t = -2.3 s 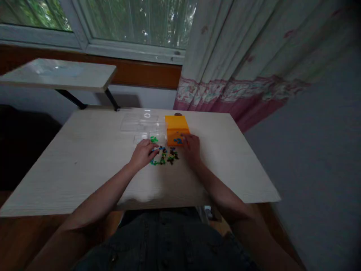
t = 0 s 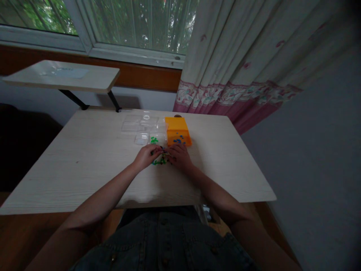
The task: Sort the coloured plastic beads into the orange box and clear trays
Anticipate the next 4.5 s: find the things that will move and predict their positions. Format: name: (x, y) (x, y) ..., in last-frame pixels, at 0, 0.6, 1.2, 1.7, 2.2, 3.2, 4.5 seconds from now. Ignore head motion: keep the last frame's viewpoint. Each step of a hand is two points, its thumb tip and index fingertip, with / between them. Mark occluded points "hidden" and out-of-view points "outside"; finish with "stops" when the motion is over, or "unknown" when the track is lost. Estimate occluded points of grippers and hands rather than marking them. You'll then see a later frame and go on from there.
right hand: (167, 155)/(164, 150) (165, 156)/(164, 155) (178, 143)/(177, 144) (181, 140)/(180, 138) (181, 141)/(180, 140) (168, 152)/(166, 150) (165, 155)/(164, 155)

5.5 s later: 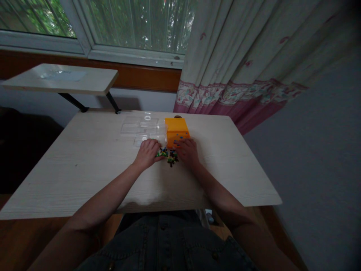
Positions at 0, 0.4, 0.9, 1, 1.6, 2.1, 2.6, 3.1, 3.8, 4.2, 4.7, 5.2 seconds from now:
left hand: (164, 156)/(162, 147) (156, 154)/(157, 152) (160, 160)/(158, 155) (160, 159)/(158, 155) (163, 154)/(162, 154) (164, 155)/(164, 156) (153, 141)/(153, 139) (156, 154)/(157, 151) (158, 158)/(157, 155) (160, 159)/(159, 155) (160, 157)/(159, 156) (153, 141)/(153, 140)
right hand: (175, 148)/(174, 143) (167, 160)/(168, 143) (169, 156)/(167, 146) (169, 156)/(167, 146) (166, 157)/(163, 152) (166, 158)/(164, 156) (165, 158)/(162, 153) (163, 160)/(160, 157) (167, 155)/(165, 153) (168, 153)/(168, 152) stops

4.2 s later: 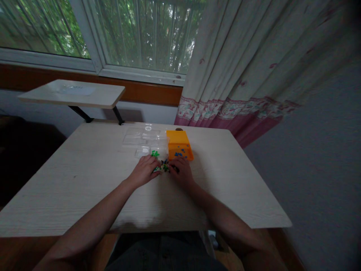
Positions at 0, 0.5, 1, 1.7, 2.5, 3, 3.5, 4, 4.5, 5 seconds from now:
left hand: (161, 173)/(160, 168) (161, 170)/(160, 168) (154, 153)/(154, 152) (149, 166)/(154, 163) (149, 171)/(150, 167) (156, 172)/(158, 171) (158, 172)/(158, 172) (159, 173)/(159, 173) (159, 174)/(157, 172) (160, 171)/(158, 170)
right hand: (169, 166)/(169, 165) (169, 166)/(169, 165) (170, 165)/(169, 165) (169, 154)/(171, 154) (158, 171)/(155, 168) (163, 170)/(162, 168) (163, 172)/(162, 170) (162, 172)/(162, 171) (170, 163)/(169, 161) (184, 151)/(181, 148)

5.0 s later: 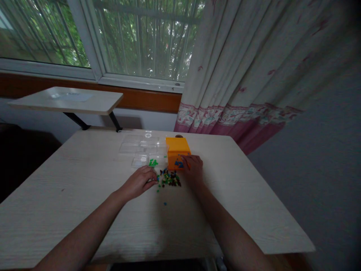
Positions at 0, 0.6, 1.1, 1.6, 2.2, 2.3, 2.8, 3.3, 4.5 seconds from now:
small blue plastic bead: (165, 203) (165, 203) (165, 203) (165, 203) (164, 205) (164, 204) (166, 200) (166, 200) (181, 160)
left hand: (158, 183)/(156, 182) (150, 161)/(149, 160) (147, 160)/(150, 157) (152, 169)/(155, 164) (159, 197)/(158, 189) (160, 194)/(158, 189) (159, 193)/(157, 187) (158, 190)/(156, 189) (151, 158)/(150, 159)
right hand: (184, 159)/(181, 156) (183, 158)/(181, 157) (182, 158)/(180, 158) (170, 175)/(170, 175) (167, 203)/(163, 203) (167, 201)/(163, 203) (169, 198)/(166, 199) (171, 200)/(167, 201) (184, 158)/(182, 159)

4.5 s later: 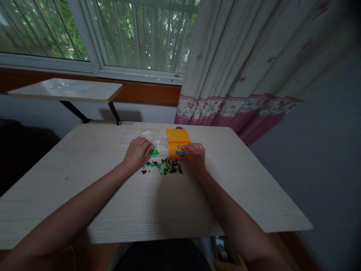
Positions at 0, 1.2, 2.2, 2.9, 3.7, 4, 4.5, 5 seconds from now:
left hand: (153, 147)/(152, 148) (157, 171)/(160, 164) (151, 169)/(156, 166) (155, 170)/(158, 167) (156, 169)/(157, 168) (156, 166)/(156, 165) (155, 147)/(156, 148) (154, 159)/(156, 159)
right hand: (185, 147)/(183, 148) (165, 170)/(163, 164) (160, 174)/(157, 168) (160, 172)/(159, 170) (171, 157)/(171, 157) (179, 150)/(179, 151) (182, 149)/(181, 150) (184, 149)/(182, 150)

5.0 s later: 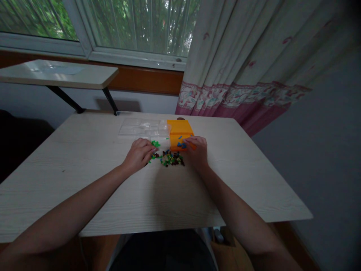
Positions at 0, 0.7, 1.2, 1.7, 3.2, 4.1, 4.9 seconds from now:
left hand: (155, 151)/(157, 150) (159, 162)/(160, 156) (159, 161)/(159, 158) (159, 158)/(158, 157) (151, 141)/(151, 142) (157, 153)/(158, 150) (159, 160)/(161, 158)
right hand: (186, 140)/(184, 141) (169, 159)/(166, 156) (161, 163)/(163, 159) (162, 162)/(162, 159) (185, 140)/(184, 140) (186, 139)/(183, 142) (184, 140)/(182, 143)

